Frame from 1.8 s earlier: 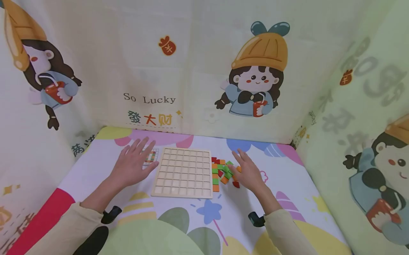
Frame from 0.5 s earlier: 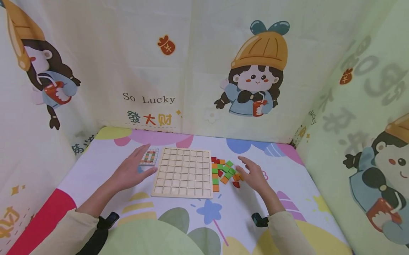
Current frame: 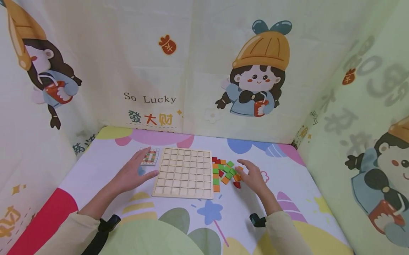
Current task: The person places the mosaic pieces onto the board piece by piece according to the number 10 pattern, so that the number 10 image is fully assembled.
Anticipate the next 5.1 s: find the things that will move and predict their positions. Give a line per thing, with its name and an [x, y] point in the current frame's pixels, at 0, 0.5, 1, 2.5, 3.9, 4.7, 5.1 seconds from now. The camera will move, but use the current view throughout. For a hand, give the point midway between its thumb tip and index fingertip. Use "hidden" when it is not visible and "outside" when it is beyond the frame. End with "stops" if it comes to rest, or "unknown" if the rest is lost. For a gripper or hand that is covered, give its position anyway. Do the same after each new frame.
green square tile: [233, 172] [233, 172] hidden [232, 170] [221, 169] [201, 172] [193, 174]
left hand: [152, 161] [153, 165] [154, 171] [157, 183] stops
right hand: [237, 166] [233, 166] [229, 168] [226, 171] [220, 172] [201, 176] [193, 177]

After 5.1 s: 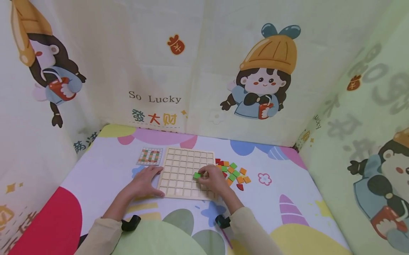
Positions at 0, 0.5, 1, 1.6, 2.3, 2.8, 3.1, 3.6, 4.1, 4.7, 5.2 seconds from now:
green square tile: [197, 176] [190, 177] stops
right hand: [197, 178] [190, 179] [187, 179] [186, 181] [195, 175] [214, 170] [219, 168] [218, 168] [217, 168] [217, 174] [218, 177]

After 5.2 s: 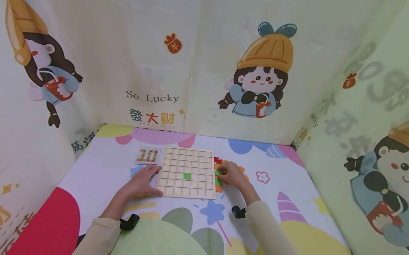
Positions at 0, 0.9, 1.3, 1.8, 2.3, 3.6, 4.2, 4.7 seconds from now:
green square tile: [218, 173] [204, 177] stops
red quarter-circle tile: [238, 185] [238, 185] [238, 185] [238, 185] hidden [239, 184] [235, 181] [210, 178]
right hand: [216, 175] [201, 179] [199, 179] [200, 178] [211, 180] [237, 187] [233, 184] [208, 181]

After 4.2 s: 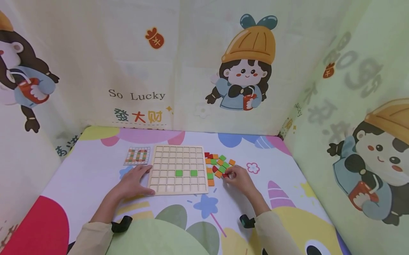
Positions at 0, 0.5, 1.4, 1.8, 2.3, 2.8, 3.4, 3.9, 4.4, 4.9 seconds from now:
red quarter-circle tile: [226, 175] [201, 173] [179, 179] stops
orange square tile: [211, 183] [211, 183] [211, 183] [211, 183] [211, 183] [211, 183] [211, 183] [212, 183] [202, 182] [192, 182]
right hand: [224, 178] [199, 177] [176, 184] [176, 184] [191, 179] [207, 183] [210, 187] [212, 187] [202, 185] [190, 184]

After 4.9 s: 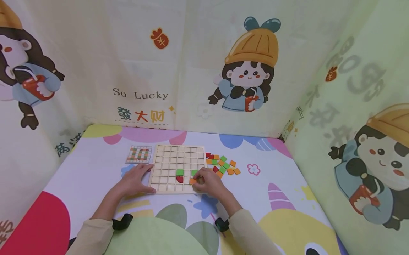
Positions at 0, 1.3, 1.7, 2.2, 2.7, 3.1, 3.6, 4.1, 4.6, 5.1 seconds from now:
red quarter-circle tile: [215, 169] [215, 169] [215, 169] [216, 169] [215, 169] [210, 172] [199, 181] [196, 180] stops
right hand: [191, 184] [198, 173] [210, 170] [214, 172] [214, 172] [208, 176] [197, 184] [194, 183] stops

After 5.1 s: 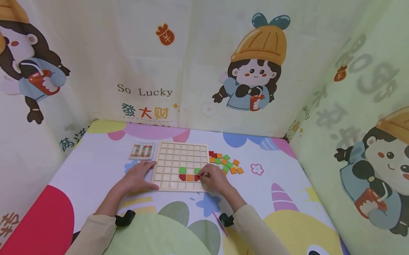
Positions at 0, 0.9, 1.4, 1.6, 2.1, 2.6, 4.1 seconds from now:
right hand: [197, 178] [213, 175] [213, 176] [213, 176] [212, 178] [212, 171] [205, 168]

